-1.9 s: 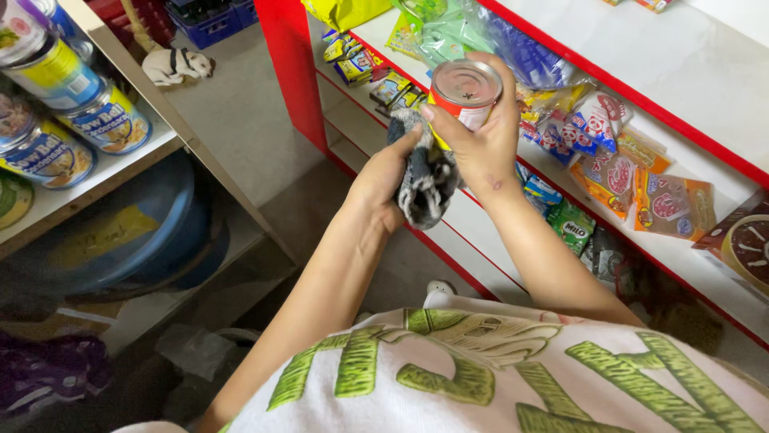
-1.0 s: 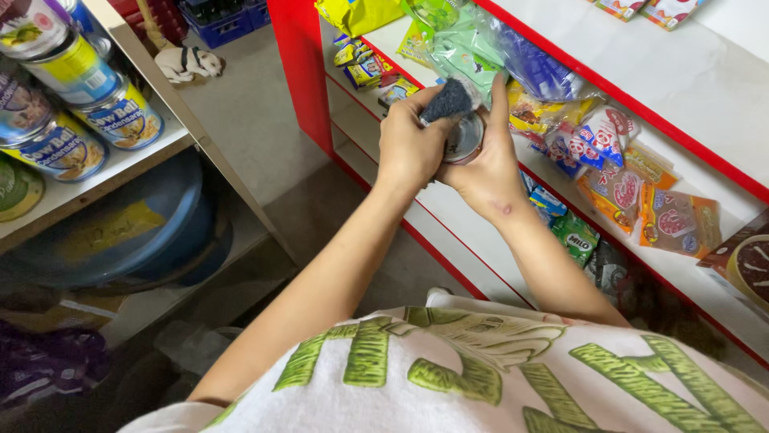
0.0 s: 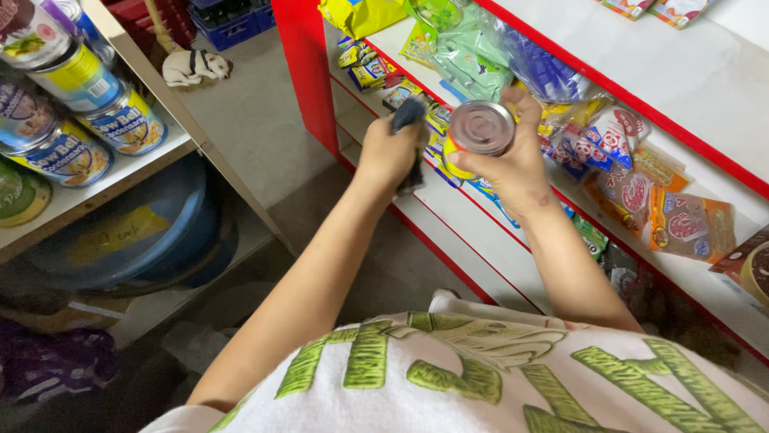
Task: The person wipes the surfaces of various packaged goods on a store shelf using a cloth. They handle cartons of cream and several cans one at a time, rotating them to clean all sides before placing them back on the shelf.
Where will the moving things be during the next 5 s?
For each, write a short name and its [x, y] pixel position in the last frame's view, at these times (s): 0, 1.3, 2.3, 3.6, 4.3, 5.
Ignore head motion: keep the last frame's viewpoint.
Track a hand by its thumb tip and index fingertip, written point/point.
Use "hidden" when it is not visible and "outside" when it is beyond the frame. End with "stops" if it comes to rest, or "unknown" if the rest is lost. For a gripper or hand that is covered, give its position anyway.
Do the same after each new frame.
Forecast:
grey and dark patterned cloth: [410, 135] [481, 96] [473, 95] outside outside outside
small red and yellow Alaska can: [477, 137] outside outside stops
left hand: [417, 125]/[423, 132] [498, 55]/[482, 49] [466, 40]/[473, 57] outside outside outside
right hand: [456, 159]/[497, 90] outside outside outside outside outside

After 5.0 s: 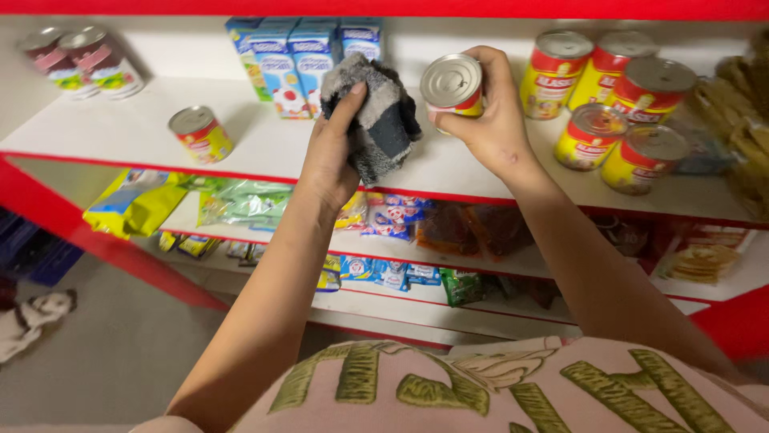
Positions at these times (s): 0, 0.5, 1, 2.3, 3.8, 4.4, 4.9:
grey and dark patterned cloth: [375, 118] [284, 170] [180, 262] [81, 355] [119, 378] [148, 413] [74, 392]
small red and yellow Alaska can: [453, 91] [320, 184] [230, 249] [149, 326] hidden [81, 422] [157, 361]
left hand: [360, 89]/[376, 85] [281, 178]/[260, 158] [188, 291]/[165, 261] [107, 372]/[63, 356] [105, 398]/[60, 367] [116, 393]/[144, 378] [55, 414]/[87, 388]
right hand: [434, 117]/[464, 60] [301, 215]/[287, 158] [212, 282]/[185, 230] [128, 379]/[78, 327] [166, 339]/[153, 319] outside/[69, 370] [156, 314]/[135, 330]

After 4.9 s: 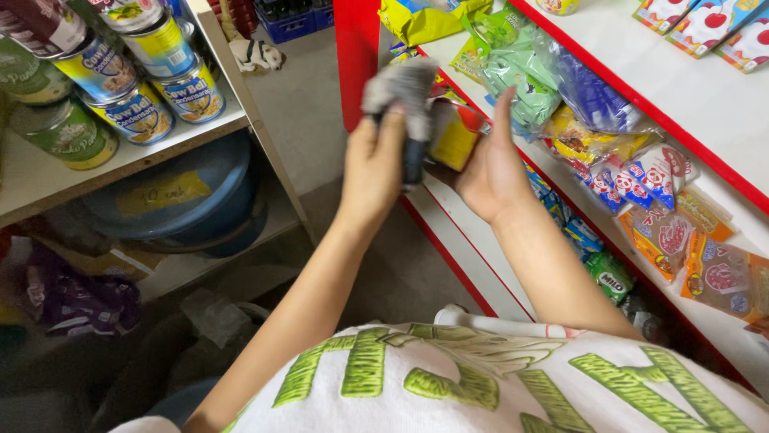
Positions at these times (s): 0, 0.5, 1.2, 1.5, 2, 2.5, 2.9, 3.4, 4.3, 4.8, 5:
grey and dark patterned cloth: [405, 106] [400, 127] [414, 96] [454, 117] [391, 152] [445, 130] [396, 127] [412, 164] [454, 143] [435, 163] [377, 174]
small red and yellow Alaska can: [452, 135] [440, 121] [447, 122] [437, 126] [420, 133] [420, 136] [420, 139] [436, 125] [457, 142] [468, 151] [472, 144]
left hand: [393, 109]/[404, 112] [405, 99]/[424, 106] [423, 107]/[418, 90] [446, 150]/[450, 101] [398, 96]/[425, 110] [472, 160]/[463, 92] [420, 84]/[440, 95] [405, 128]/[433, 128] [453, 163]/[471, 115] [434, 143]/[432, 140] [379, 139]/[393, 149]
right hand: [502, 96]/[444, 100] [467, 107]/[427, 100] [448, 123]/[451, 110] [481, 103]/[477, 93] [429, 108]/[439, 92] [476, 130]/[444, 102] [465, 98]/[432, 96] [410, 129]/[457, 88] [426, 162]/[429, 116] [446, 175]/[463, 126] [466, 152]/[475, 110]

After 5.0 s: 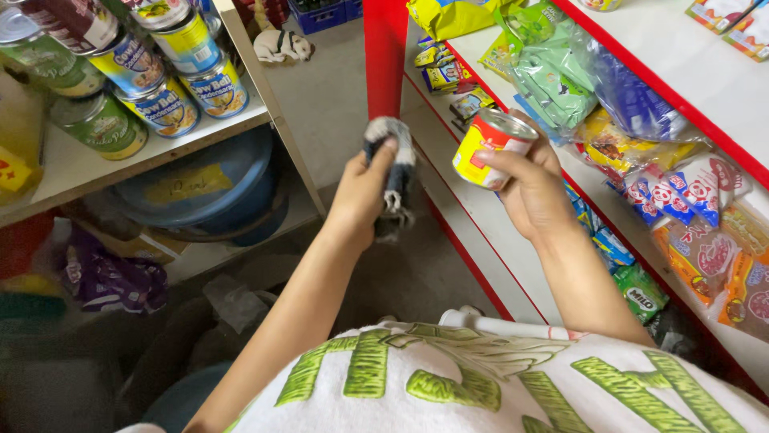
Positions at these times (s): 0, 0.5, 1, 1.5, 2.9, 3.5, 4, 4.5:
grey and dark patterned cloth: [394, 174] [479, 146] [374, 147] [450, 144] [417, 132] [452, 111] [467, 122] [410, 187]
small red and yellow Alaska can: [493, 149] [455, 156] [419, 163] hidden [445, 169] [465, 155] [448, 151] [428, 145]
left hand: [397, 139]/[412, 149] [477, 170]/[471, 105] [378, 115]/[413, 130] [431, 156]/[422, 120] [429, 123]/[448, 133] [462, 111]/[449, 84] [467, 141]/[465, 102] [419, 120]/[443, 126]
right hand: [485, 157]/[498, 114] [488, 144]/[457, 121] [447, 114]/[441, 125] [458, 153]/[439, 139] [485, 134]/[442, 134] [485, 122]/[456, 118] [490, 140]/[462, 133] [396, 163]/[437, 105]

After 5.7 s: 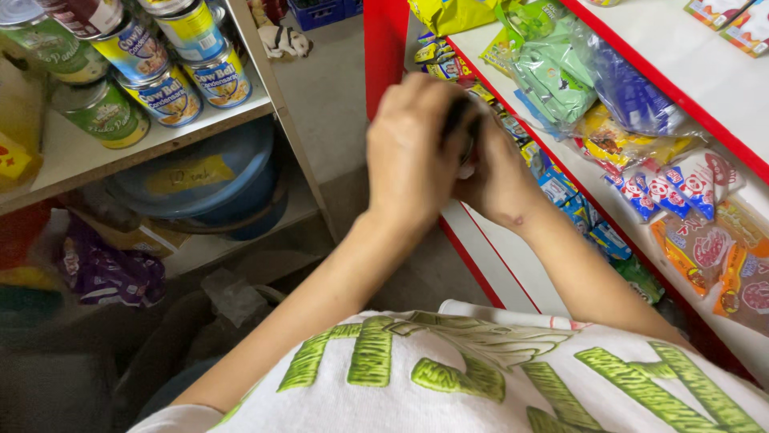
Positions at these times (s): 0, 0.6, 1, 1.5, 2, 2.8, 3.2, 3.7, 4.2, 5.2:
grey and dark patterned cloth: [461, 123] [464, 128] [442, 173] [412, 192] [418, 131] [469, 147] [480, 130] [480, 162] [390, 151] [458, 133]
small red and yellow Alaska can: [470, 156] [471, 158] [467, 154] [443, 148] [454, 159] [489, 137] [487, 152] [470, 154] [452, 156] [469, 165]
left hand: [464, 120]/[459, 100] [456, 146]/[464, 105] [439, 177]/[439, 147] [388, 146]/[422, 144] [430, 138]/[420, 123] [463, 162]/[466, 128] [468, 142]/[476, 108] [474, 170]/[476, 142] [384, 117]/[405, 126] [450, 147]/[451, 133]
right hand: [438, 174]/[454, 110] [451, 172]/[457, 122] [442, 192]/[460, 129] [428, 180]/[459, 113] [437, 191]/[443, 136] [463, 169]/[487, 110] [450, 170]/[479, 112] [444, 167]/[459, 125] [453, 181]/[443, 128] [454, 175]/[469, 143]

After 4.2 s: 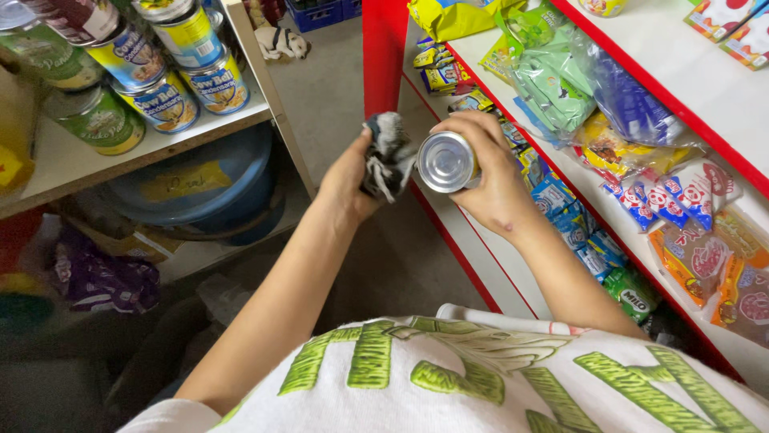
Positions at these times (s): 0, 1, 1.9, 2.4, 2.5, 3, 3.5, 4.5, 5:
grey and dark patterned cloth: [387, 156] [455, 139] [429, 167] [442, 188] [459, 183] [582, 101] [654, 84] [591, 100] [580, 115]
small red and yellow Alaska can: [449, 162] [466, 170] [464, 177] [588, 90] [634, 62] outside [688, 3] outside outside
left hand: [381, 122]/[402, 131] [447, 153]/[448, 139] [439, 137]/[416, 159] [434, 142]/[422, 165] [452, 142]/[441, 167] [595, 67]/[594, 24] [663, 62]/[663, 8] [592, 64]/[591, 58] [563, 73]/[588, 87]
right hand: [451, 187]/[441, 134] [452, 180]/[466, 148] [451, 205]/[470, 151] [570, 98]/[618, 58] [610, 64]/[664, 28] outside outside [641, 20]/outside [663, 32]/[706, 8]

